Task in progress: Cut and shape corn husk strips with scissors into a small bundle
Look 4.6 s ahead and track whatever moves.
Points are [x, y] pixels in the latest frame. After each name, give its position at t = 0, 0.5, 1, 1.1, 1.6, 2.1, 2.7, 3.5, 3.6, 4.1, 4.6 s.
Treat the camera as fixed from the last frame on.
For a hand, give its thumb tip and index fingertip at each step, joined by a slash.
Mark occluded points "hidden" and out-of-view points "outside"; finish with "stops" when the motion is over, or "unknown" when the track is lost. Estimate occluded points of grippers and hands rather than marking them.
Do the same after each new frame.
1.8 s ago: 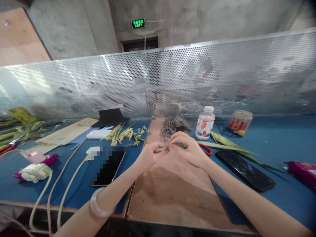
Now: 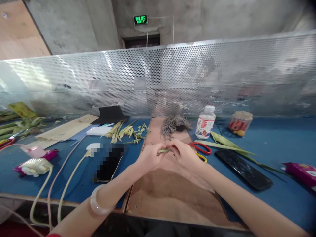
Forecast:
left hand: [166, 152]/[166, 152] [163, 151]/[167, 151] [162, 153]/[170, 156] [162, 153]/[169, 156] [163, 152]/[169, 153] [165, 152]/[170, 147] [169, 149]/[170, 145] [170, 151]/[163, 144] [170, 151]/[164, 145] [171, 154]/[166, 147] [168, 150]/[163, 142]
right hand: [172, 148]/[168, 150] [168, 144]/[170, 147] [168, 150]/[173, 151] [168, 150]/[173, 151] [168, 146]/[173, 149] [171, 142]/[172, 145] [171, 142]/[171, 145] [171, 147]/[169, 149] [171, 148]/[168, 149] [170, 147]/[170, 150] [174, 142]/[171, 147]

